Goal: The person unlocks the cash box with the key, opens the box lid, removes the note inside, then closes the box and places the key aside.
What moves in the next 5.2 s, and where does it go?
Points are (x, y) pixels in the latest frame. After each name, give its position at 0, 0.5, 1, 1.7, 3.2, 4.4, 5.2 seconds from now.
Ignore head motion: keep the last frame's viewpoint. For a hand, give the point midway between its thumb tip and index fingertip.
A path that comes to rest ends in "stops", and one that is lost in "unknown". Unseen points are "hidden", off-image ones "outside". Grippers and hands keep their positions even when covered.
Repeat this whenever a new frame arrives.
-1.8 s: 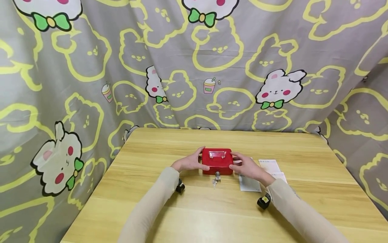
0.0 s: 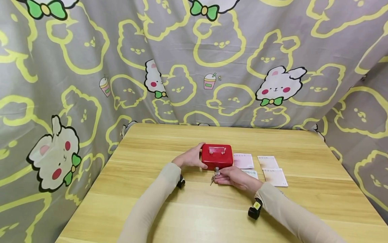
right hand: (219, 174) (219, 173) (218, 173) (216, 173) (216, 174) (215, 175) (212, 182)

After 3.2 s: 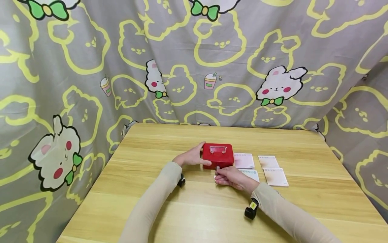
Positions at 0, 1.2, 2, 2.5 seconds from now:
bunch of small silver keys: (216, 173) (216, 174) (213, 182) (215, 178)
right hand: (216, 173) (216, 174) (212, 182) (214, 180)

